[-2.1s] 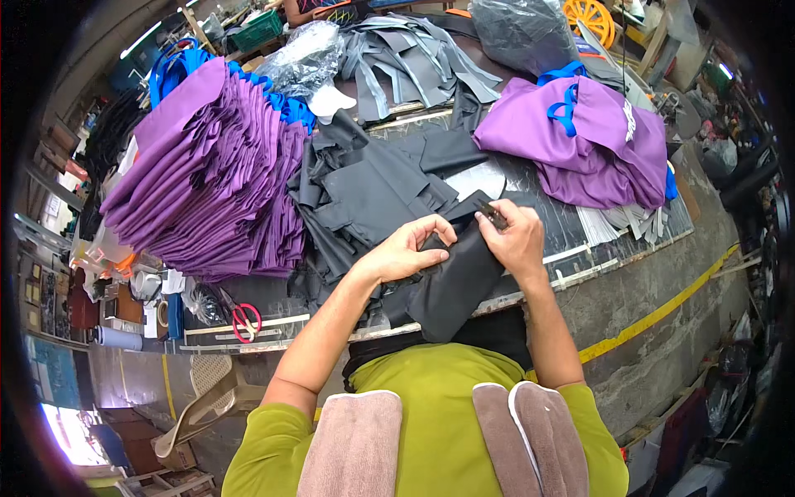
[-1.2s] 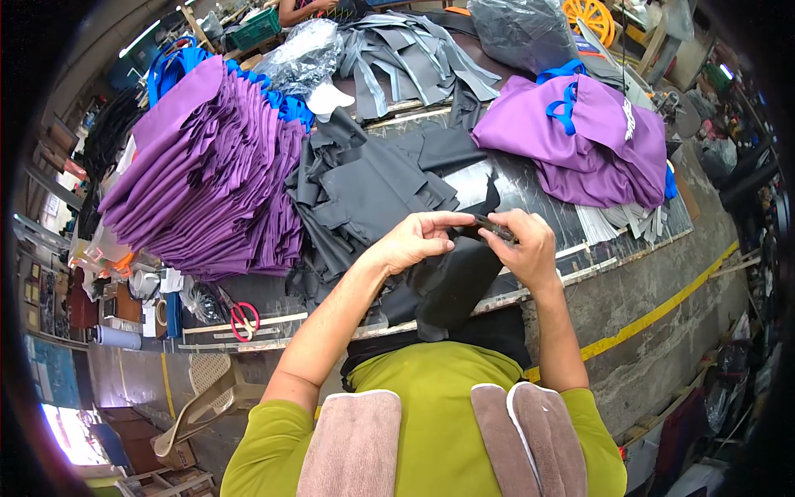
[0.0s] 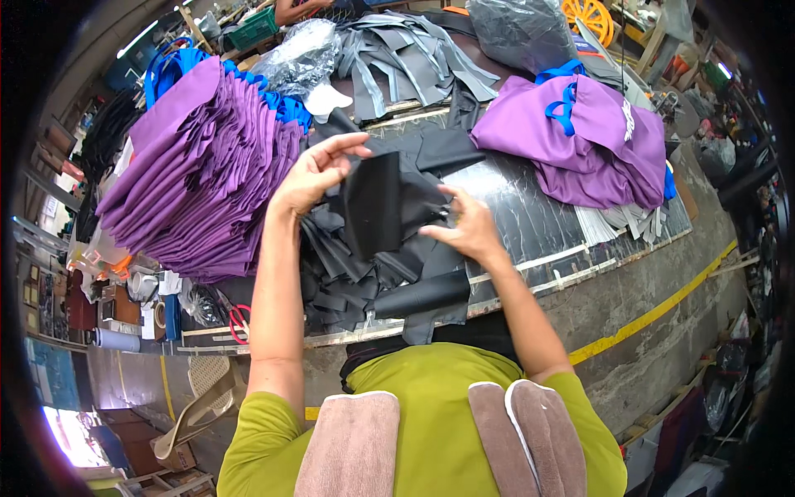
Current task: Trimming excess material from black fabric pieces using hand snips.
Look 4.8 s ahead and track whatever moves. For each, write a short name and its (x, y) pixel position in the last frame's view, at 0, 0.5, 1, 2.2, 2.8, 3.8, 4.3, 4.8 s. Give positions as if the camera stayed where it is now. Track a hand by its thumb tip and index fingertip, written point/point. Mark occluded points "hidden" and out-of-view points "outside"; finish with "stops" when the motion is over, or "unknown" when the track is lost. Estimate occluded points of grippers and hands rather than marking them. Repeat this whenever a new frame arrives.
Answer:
small hand snips: (445, 212) (477, 166) (529, 189) (634, 107) (553, 163) (575, 207) (469, 224) (474, 224)
black fabric piece: (375, 205) (381, 245) hidden hidden hidden hidden hidden hidden
black fabric piece: (447, 149) (436, 156) (490, 160) (591, 91) (516, 201) (445, 234) (436, 259) (428, 260)
pile of black fabric pieces: (366, 242) (366, 242) (369, 215) (357, 191) (348, 201) stops
left hand: (348, 172)/(363, 138) (367, 230)/(393, 200) (430, 297)/(442, 256) (367, 218)/(350, 187) (502, 232)/(495, 198) (440, 221)/(447, 179) (453, 232)/(472, 187) (445, 235)/(469, 192)
right hand: (425, 226)/(443, 187) (465, 169)/(472, 166) (513, 182)/(517, 187) (615, 89)/(610, 88) (541, 153)/(541, 170) (560, 192)/(571, 182) (476, 232)/(479, 217) (477, 229)/(481, 214)

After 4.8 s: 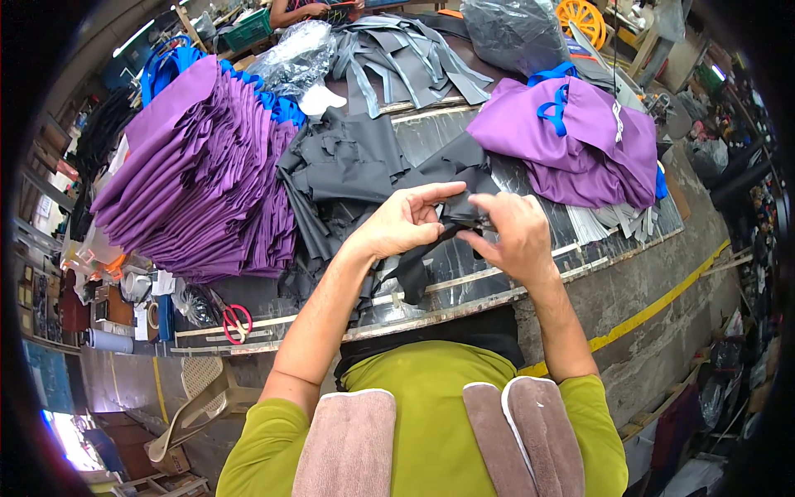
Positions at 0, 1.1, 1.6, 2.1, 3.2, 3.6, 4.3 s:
small hand snips: (470, 221) (554, 180) (513, 199) (455, 236) (441, 247) (468, 206) (469, 203)
black fabric piece: (425, 255) (317, 170) (317, 170) (317, 170) hidden hidden hidden
black fabric piece: (457, 162) (512, 215) (430, 280) (423, 285) (366, 165) (347, 139) (347, 139)
black fabric piece: hidden hidden hidden hidden (400, 234) (417, 264) (421, 265)
black fabric piece: hidden hidden hidden hidden (431, 274) (476, 249) (448, 202)
left hand: (441, 232)/(465, 190) (458, 240)/(478, 212) (445, 231)/(461, 207) (440, 245)/(458, 211) (365, 149)/(353, 118) (384, 178)/(382, 140) (432, 221)/(441, 200)
right hand: (472, 227)/(476, 211) (550, 181)/(546, 176) (504, 202)/(514, 189) (462, 244)/(466, 235) (424, 254)/(427, 247) (458, 216)/(454, 219) (458, 208)/(463, 191)

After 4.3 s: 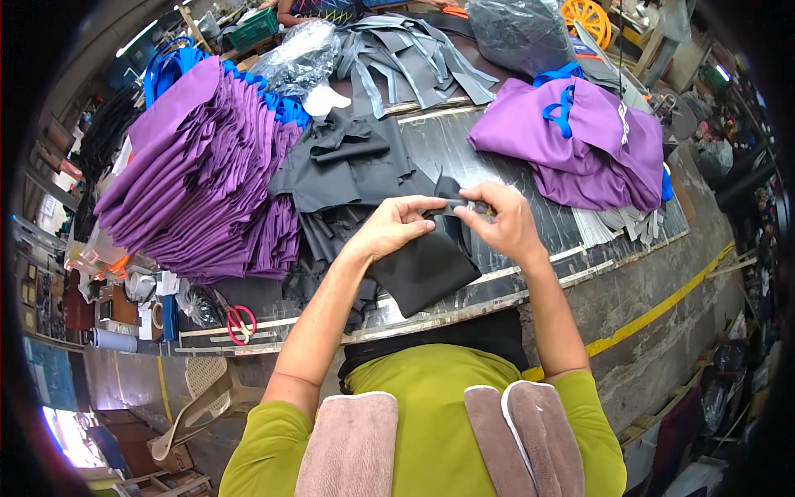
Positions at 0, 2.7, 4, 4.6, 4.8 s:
small hand snips: (473, 206) (480, 193) (478, 217) (457, 235) (456, 235)
black fabric piece: (425, 268) (397, 118) stops
black fabric piece: (452, 205) (468, 240) (450, 260) (434, 253) (434, 253)
right hand: (462, 211)/(468, 194) (475, 194)/(479, 184) (464, 219)/(472, 208) (441, 232)/(442, 237) (440, 232)/(441, 237)

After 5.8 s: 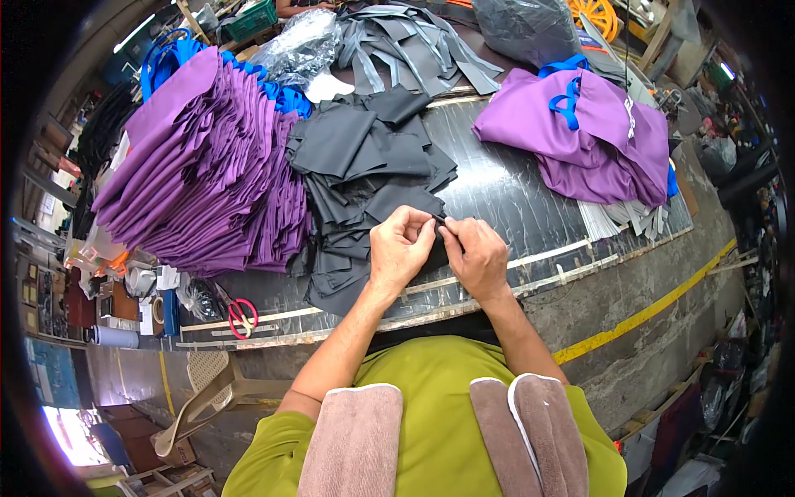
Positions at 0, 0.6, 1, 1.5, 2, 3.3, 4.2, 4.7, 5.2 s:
small hand snips: (443, 224) (472, 224) (462, 235) (456, 236) (494, 247) (476, 264) (466, 248) stops
black fabric piece: (436, 251) (439, 246) (436, 247) (435, 261) (444, 254) (439, 209) stops
left hand: (428, 220)/(424, 222) (413, 212)/(412, 212) (419, 212)/(415, 210) (425, 220)/(420, 216) (408, 237)/(408, 221) (439, 208)/(439, 206) (446, 210)/(443, 213) (458, 217)/(455, 219) (456, 216)/(449, 215)
right hand: (444, 229)/(451, 220) (456, 220)/(462, 224) (449, 230)/(465, 225) (443, 230)/(457, 228) (478, 256)/(487, 238) (474, 238)/(461, 250) (467, 225)/(457, 247) stops

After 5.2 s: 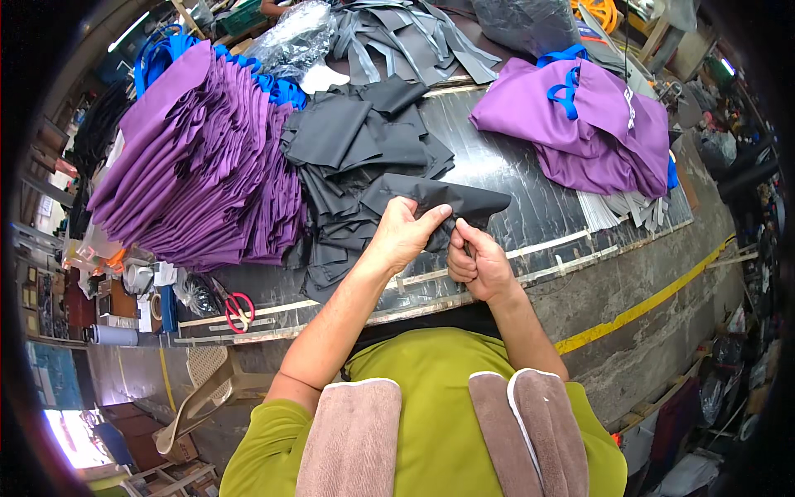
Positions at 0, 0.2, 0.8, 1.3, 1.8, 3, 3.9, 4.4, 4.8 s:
small hand snips: (466, 245) (464, 241) (467, 247) (467, 248) (470, 251) (480, 260) (476, 237) (492, 228) (493, 228)
black fabric piece: (440, 204) (440, 203) (440, 203) (442, 206) (442, 206) (426, 203) (434, 246) (436, 238) (432, 251)
left hand: (452, 205)/(446, 205) (452, 206)/(448, 209) (452, 209)/(452, 211) (454, 212)/(456, 215) (454, 212)/(457, 215) (434, 207)/(432, 208) (408, 208)/(383, 157) (420, 203)/(421, 205) (415, 203)/(415, 206)
right hand: (464, 218)/(457, 242) (465, 218)/(457, 241) (465, 218)/(459, 243) (466, 220)/(460, 245) (467, 224)/(461, 247) (451, 246)/(463, 243) (462, 216)/(474, 232) (474, 223)/(479, 240) (469, 235)/(464, 232)

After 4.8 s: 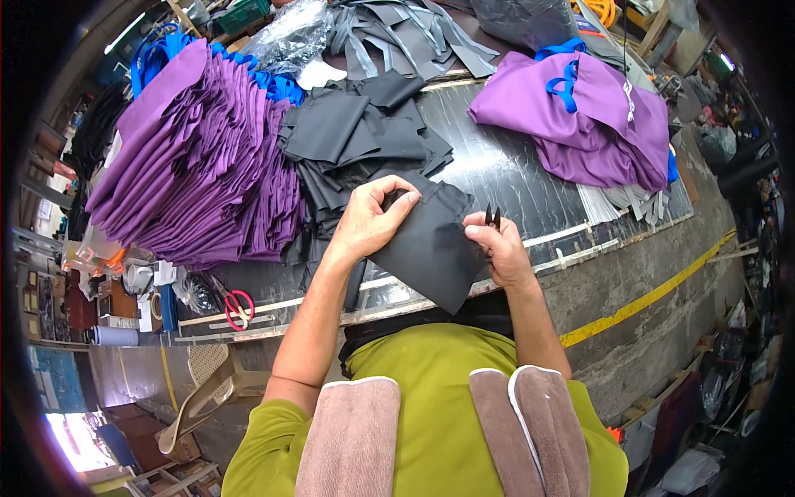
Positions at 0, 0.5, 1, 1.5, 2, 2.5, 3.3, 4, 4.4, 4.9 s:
small hand snips: (493, 221) (496, 220) (495, 217) (503, 204) (490, 200) (517, 161) (471, 248) stops
black fabric piece: (432, 245) (432, 246) (440, 250) (419, 190) (432, 210) (459, 219) (439, 194) (431, 189) stops
left hand: (415, 196)/(414, 199) (413, 197)/(413, 201) (406, 201)/(417, 217) (409, 184)/(418, 195) (417, 219)/(426, 218) (420, 210)/(440, 201) (450, 211)/(445, 199) (447, 224)/(443, 193) stops
right hand: (469, 228)/(464, 226) (467, 230)/(463, 220) (475, 228)/(473, 226) (498, 174)/(484, 175) (472, 192)/(463, 184) (492, 192)/(489, 163) (474, 231)/(459, 247) (468, 224)/(458, 245) stops

